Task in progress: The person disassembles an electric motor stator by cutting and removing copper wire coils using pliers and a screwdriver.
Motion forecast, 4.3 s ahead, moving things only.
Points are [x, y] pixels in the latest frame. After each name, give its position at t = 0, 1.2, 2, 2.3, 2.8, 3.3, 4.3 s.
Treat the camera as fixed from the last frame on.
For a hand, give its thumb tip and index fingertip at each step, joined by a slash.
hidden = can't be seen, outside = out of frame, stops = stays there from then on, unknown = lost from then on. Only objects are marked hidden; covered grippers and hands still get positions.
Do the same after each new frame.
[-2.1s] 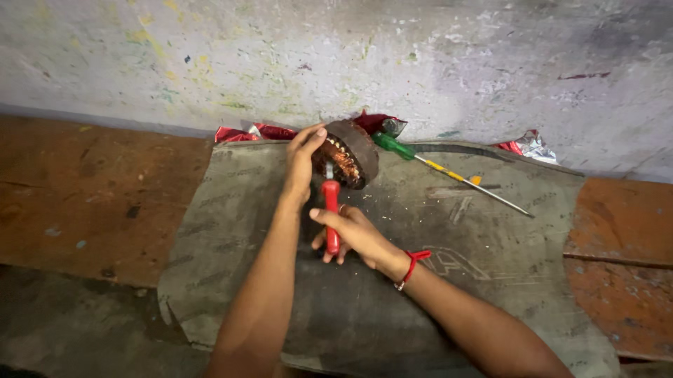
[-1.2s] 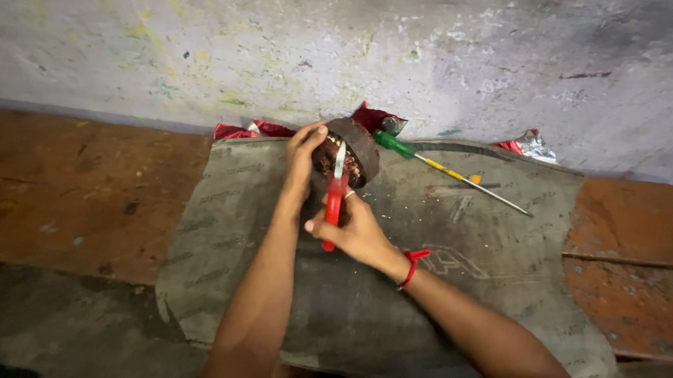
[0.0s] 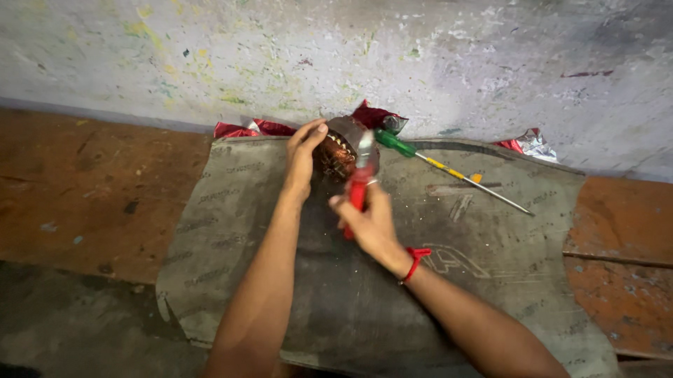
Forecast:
red-handled cutting pliers: [359, 184] [416, 167] [400, 164] [401, 166] [343, 192] [333, 201] [344, 215]
right hand: [335, 198]/[347, 189] [399, 167]/[395, 173] [377, 172]/[382, 164] [377, 172]/[383, 164] [325, 220]/[327, 196] [311, 224]/[324, 197] [316, 226]/[334, 196]

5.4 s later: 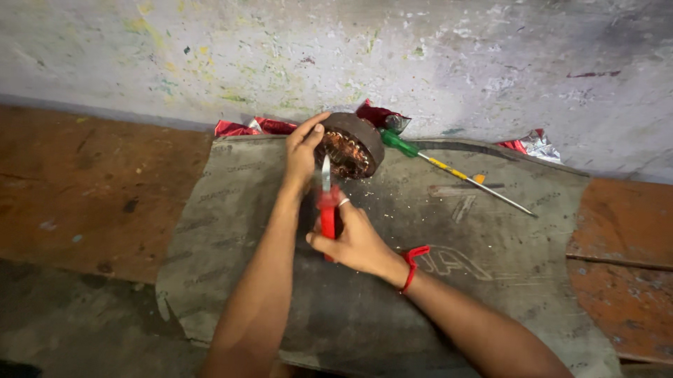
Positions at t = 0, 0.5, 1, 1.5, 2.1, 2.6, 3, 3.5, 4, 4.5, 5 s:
red-handled cutting pliers: [327, 206] [342, 192] [341, 195] [344, 199] [404, 174] [402, 166] [406, 167] [376, 177] [351, 185] [345, 201] [340, 206]
right hand: [312, 239]/[321, 207] [319, 223]/[334, 199] [324, 218]/[328, 207] [327, 217]/[328, 209] [388, 175]/[386, 178] [386, 179]/[385, 166] [385, 178]/[380, 171] [357, 200]/[357, 176] [336, 211]/[347, 183] [321, 227]/[339, 186] [312, 231]/[328, 191]

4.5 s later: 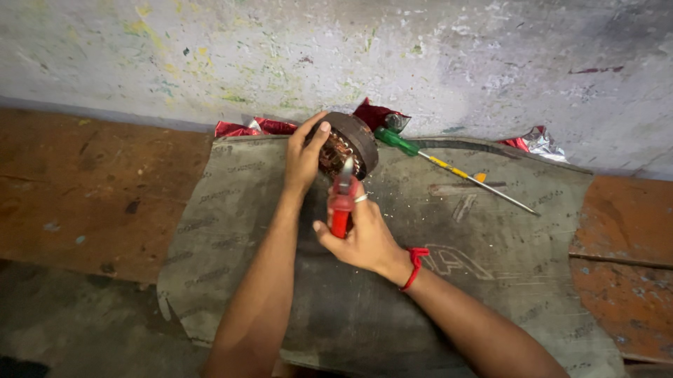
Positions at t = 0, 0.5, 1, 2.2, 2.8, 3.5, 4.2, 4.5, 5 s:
red-handled cutting pliers: [342, 200] [337, 205] [339, 194] [347, 180] [337, 181] [343, 186] [336, 195] [333, 191] [346, 177]
right hand: [318, 226]/[336, 185] [308, 230]/[325, 190] [317, 214]/[332, 181] [330, 207]/[337, 179] [329, 211]/[336, 198] [329, 210]/[337, 182] [317, 214]/[341, 180] [314, 216]/[324, 200] [332, 202]/[341, 180]

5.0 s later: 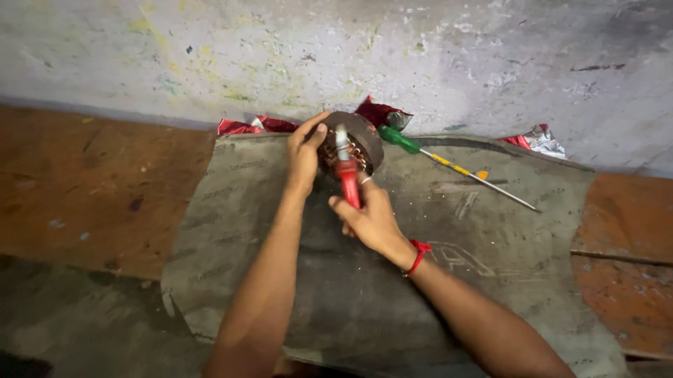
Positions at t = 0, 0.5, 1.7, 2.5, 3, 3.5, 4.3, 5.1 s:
red-handled cutting pliers: [348, 175] [408, 170] [415, 148] [357, 182] [352, 181] [343, 198] [353, 194] [353, 195]
left hand: [325, 125]/[328, 113] [321, 123]/[326, 114] [322, 123]/[323, 132] [318, 122]/[321, 120] stops
right hand: [334, 200]/[343, 178] [394, 163]/[386, 168] [396, 160]/[390, 170] [341, 200]/[341, 185] [336, 199]/[341, 191] [323, 211]/[328, 204] [331, 194]/[336, 193] [332, 203]/[334, 193]

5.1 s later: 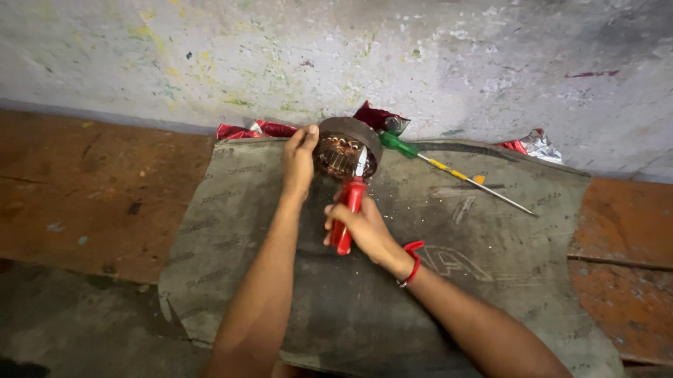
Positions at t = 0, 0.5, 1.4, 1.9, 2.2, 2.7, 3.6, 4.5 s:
motor stator with copper coils: [348, 150] [348, 151] [348, 151] [348, 155] [351, 151] [355, 171] [356, 168] [357, 164]
red-handled cutting pliers: [351, 200] [352, 203] [376, 184] [397, 172] [394, 168] [408, 168] [421, 169] [437, 145]
left hand: [314, 127]/[317, 127] [312, 127]/[316, 127] [315, 128]/[318, 128] [317, 131]/[319, 129] [321, 128]/[324, 127] [335, 132]/[333, 145] [337, 142]/[331, 137] [369, 179]/[357, 173]
right hand: [330, 208]/[332, 198] [326, 213]/[337, 196] [354, 195]/[360, 178] [378, 177]/[381, 173] [378, 174]/[381, 172] [395, 167]/[396, 168] [408, 166]/[408, 177] [431, 167]/[417, 140]

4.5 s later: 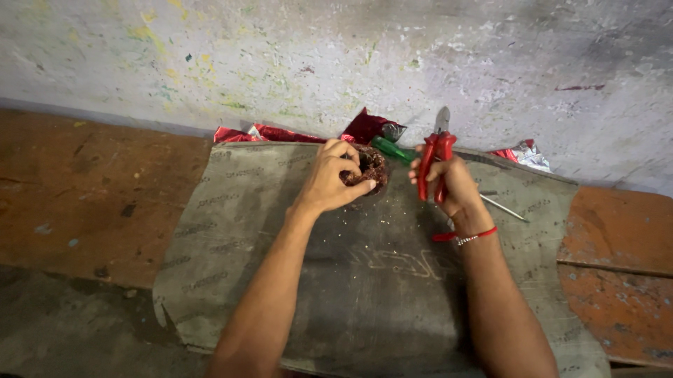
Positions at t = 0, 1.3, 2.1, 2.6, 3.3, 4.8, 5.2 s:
red-handled cutting pliers: [436, 154] [419, 184] [419, 182] [426, 169] [423, 173] [418, 186] [422, 185]
left hand: [370, 186]/[357, 180] [363, 191]/[351, 180] [366, 188]/[352, 180] [375, 193]/[378, 171] [380, 163]/[369, 166] [374, 181]/[370, 167] [366, 168]/[365, 162]
right hand: [430, 176]/[417, 149] [418, 191]/[414, 168] [415, 191]/[413, 170] [424, 184]/[419, 149] [422, 184]/[416, 152] [432, 203]/[426, 194] [431, 197]/[416, 172]

